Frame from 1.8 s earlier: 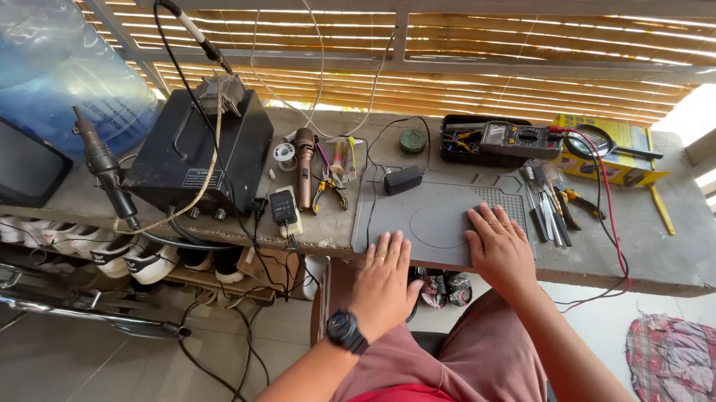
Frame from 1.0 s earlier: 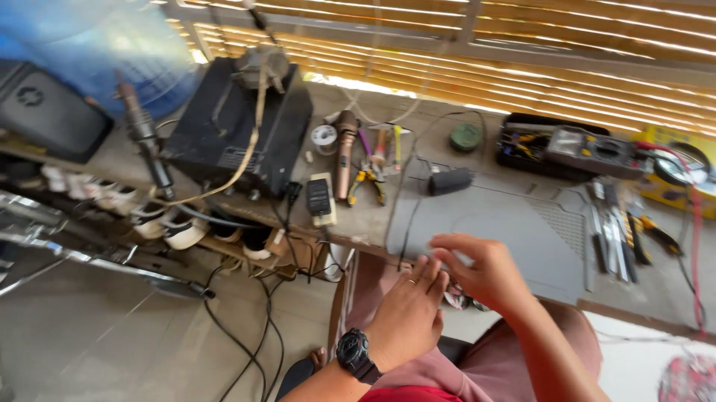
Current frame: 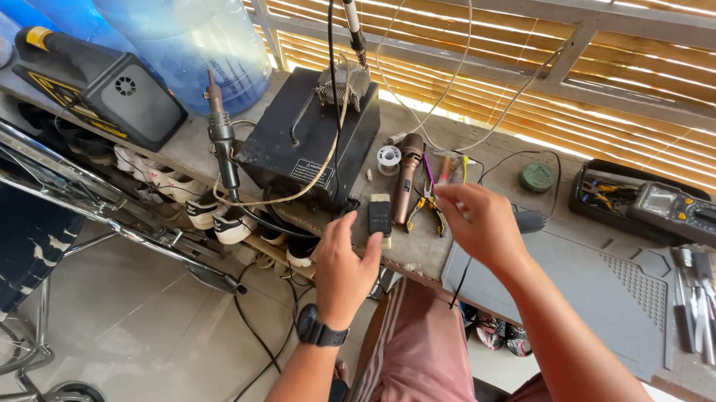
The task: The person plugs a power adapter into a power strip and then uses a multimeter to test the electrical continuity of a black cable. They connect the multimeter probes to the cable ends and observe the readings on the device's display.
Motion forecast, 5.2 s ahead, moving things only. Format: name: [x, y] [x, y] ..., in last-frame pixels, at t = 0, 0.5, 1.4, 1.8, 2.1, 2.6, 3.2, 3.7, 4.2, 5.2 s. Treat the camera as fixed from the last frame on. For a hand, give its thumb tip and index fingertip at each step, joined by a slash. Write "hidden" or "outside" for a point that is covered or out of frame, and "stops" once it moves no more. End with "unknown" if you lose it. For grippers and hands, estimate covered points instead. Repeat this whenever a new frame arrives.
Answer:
black power adapter with thin cable: [529, 221] [529, 221] [529, 221] [529, 221] [529, 221] [529, 221] [529, 221] [529, 221] [529, 221] [589, 259]
black power adapter with printed label: [379, 217] [369, 225] [368, 229] [372, 227] [372, 225] [376, 218] [376, 216] [372, 206] [366, 210] [366, 210]
cream power strip: [380, 208] [375, 212] [375, 214] [379, 211] [381, 216] [384, 212] [381, 231] [380, 197] [375, 211] [375, 211]
white cord with plug: [453, 76] [462, 58] [485, 36] [427, 62] [424, 68] [432, 68] [428, 67] [410, 102] stops
left hand: [376, 235]/[354, 213] [377, 228]/[360, 209] [377, 232]/[357, 213] [380, 231]/[362, 209] [382, 228]/[363, 209] [386, 220]/[366, 202] [387, 218]/[368, 201] [382, 210]/[365, 191] [518, 247]/[527, 226] [558, 278]/[554, 259]
right hand: [442, 202]/[435, 194] [410, 138]/[392, 137] [385, 128]/[378, 117] [376, 186]/[377, 193] [379, 191]/[384, 202] [390, 190]/[377, 190] [394, 187]/[390, 202] [439, 199]/[435, 185] [583, 264]/[587, 251] [560, 267]/[602, 237]

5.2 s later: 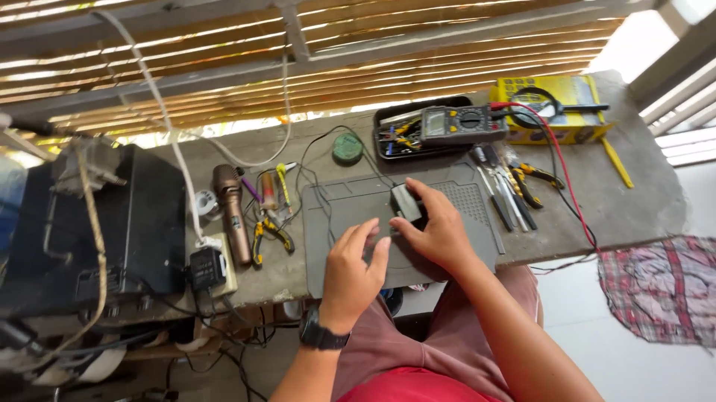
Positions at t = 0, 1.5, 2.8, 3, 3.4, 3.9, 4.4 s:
cream power strip: [223, 264] [223, 264] [223, 264] [223, 264] [223, 264] [215, 248] [224, 257]
yellow glue tube: [283, 185] [248, 170] [297, 170] stops
left hand: [386, 238]/[379, 221] [238, 183]/[237, 188] [277, 311]/[284, 308] [249, 320]/[253, 315] [188, 327]/[189, 318] [225, 277]/[184, 269] [211, 293]/[192, 276]
right hand: [395, 220]/[409, 178] [412, 202]/[412, 184] [433, 197]/[423, 184] [434, 196]/[425, 183] [354, 239]/[344, 232] [276, 294]/[259, 281] [250, 273]/[234, 274]

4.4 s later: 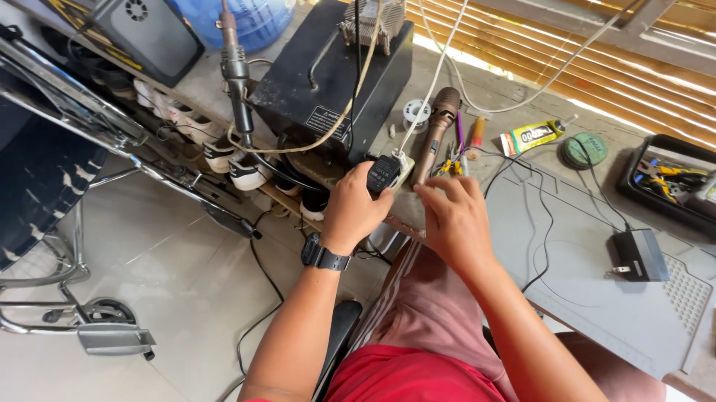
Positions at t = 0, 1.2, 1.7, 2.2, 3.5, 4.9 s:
black power adapter with printed label: [383, 173] [381, 182] [385, 183] [389, 176] [362, 193] [363, 194]
cream power strip: [401, 169] [395, 189] [397, 188] [394, 189] [376, 204] hidden
left hand: [386, 191]/[375, 166] [393, 200]/[365, 167] [394, 198]/[367, 170] [395, 196]/[363, 166] [373, 221]/[332, 188] [373, 211]/[346, 190]
right hand: [429, 199]/[417, 190] [400, 160]/[387, 167] [409, 166]/[386, 169] [416, 177]/[383, 167] [380, 204]/[353, 183] [382, 205]/[356, 181]

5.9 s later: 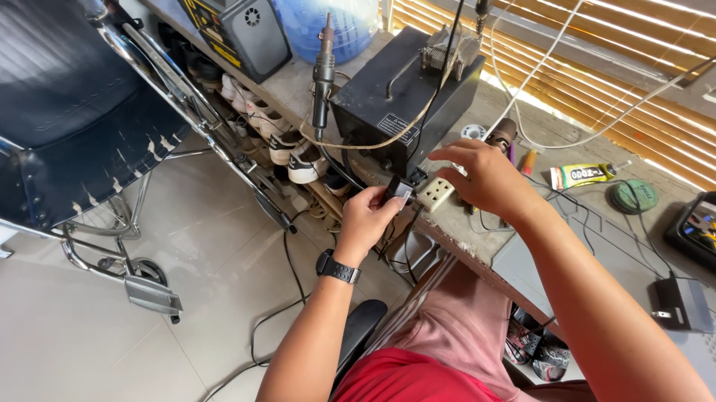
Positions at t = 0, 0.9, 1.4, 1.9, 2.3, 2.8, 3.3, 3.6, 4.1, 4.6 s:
black power adapter with printed label: [397, 192] [423, 186] [424, 187] [426, 189] [435, 192] stops
cream power strip: [436, 192] [446, 191] [437, 199] [445, 189] [453, 180] [450, 179] [444, 183] [444, 186] [451, 178] [446, 193]
white cord with plug: [535, 70] [535, 70] [535, 70] [535, 70] [535, 70] [535, 70] [534, 58] [556, 47] [572, 30] [526, 54]
left hand: [406, 201]/[394, 190] [433, 198]/[415, 185] [432, 201]/[417, 189] [431, 203]/[416, 189] [444, 208]/[431, 173] [440, 203]/[428, 176] [438, 205]/[427, 178] [439, 200]/[430, 176] [441, 197]/[430, 174] [441, 204]/[429, 178]
right hand: [437, 172]/[428, 156] [455, 182]/[449, 172] [437, 196]/[432, 191] [437, 196]/[432, 196] [543, 218]/[525, 204] [478, 187]/[476, 177] [452, 174]/[456, 172] [455, 170]/[458, 173] [468, 143]/[469, 153] [449, 179]/[449, 177]

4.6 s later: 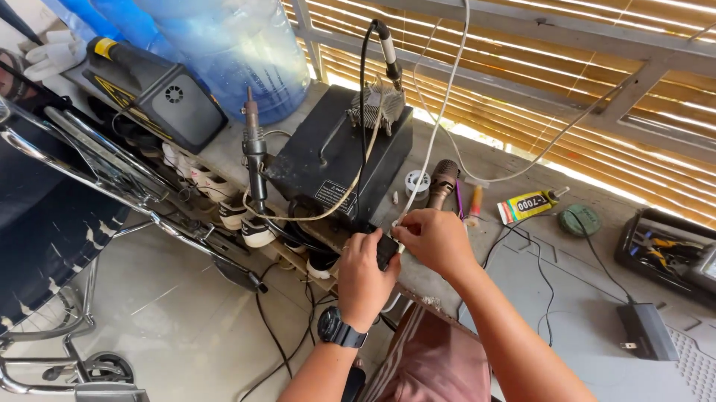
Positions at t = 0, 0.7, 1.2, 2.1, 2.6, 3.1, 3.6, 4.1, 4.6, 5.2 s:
black power adapter with thin cable: [647, 332] [647, 332] [647, 332] [647, 332] [645, 328] [684, 337] outside [648, 277] [454, 205] [501, 228]
white cord with plug: [440, 115] [433, 120] [433, 132] stops
bronze microphone: [440, 190] [440, 190] [440, 190] [440, 190] [440, 190] [440, 190] [440, 190] [440, 190] [440, 190] [455, 202]
left hand: [396, 258]/[380, 233] [395, 258]/[381, 232] [395, 258]/[380, 231] [491, 307]/[494, 299] [463, 253]/[465, 232] [439, 238]/[444, 225] [598, 334]/[613, 345] [500, 290]/[504, 281] [431, 266]/[426, 247] [447, 240]/[441, 216]
right hand: [399, 232]/[400, 228] [395, 236]/[396, 235] [402, 236]/[399, 232] [673, 371]/[683, 352] [618, 336]/[667, 319] [667, 349]/[708, 331] outside [609, 278]/[665, 252] [457, 224]/[455, 188] [491, 243]/[508, 207]

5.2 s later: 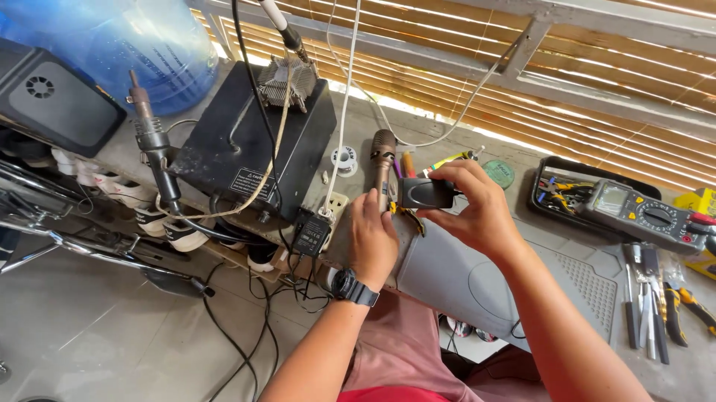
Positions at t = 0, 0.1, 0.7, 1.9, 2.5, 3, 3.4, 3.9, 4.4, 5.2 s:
black power adapter with thin cable: [426, 193] [424, 194] [353, 183] [351, 194] [347, 201] [351, 191] stops
black power adapter with printed label: [312, 234] [312, 234] [318, 230] [318, 221] [318, 220] [316, 224] [306, 231] stops
bronze microphone: [381, 173] [391, 172] [380, 198] [380, 198] [380, 198] [380, 198] [380, 198] [373, 189] [367, 130] [360, 136]
left hand: [383, 213]/[374, 190] [397, 214]/[387, 192] [335, 241]/[315, 219] [323, 237]/[308, 208] [323, 236]/[307, 207] [327, 241]/[304, 207] [390, 259]/[389, 239] [366, 220]/[368, 200] [361, 221]/[369, 210] [410, 230]/[407, 218]
right hand: [421, 209]/[431, 172] [422, 209]/[427, 172] [364, 196]/[345, 169] [361, 203]/[342, 175] [358, 208]/[342, 198] [393, 201]/[369, 175] [425, 193]/[419, 179] [352, 160]/[370, 136] [352, 102]/[356, 78] [374, 151]/[383, 124]

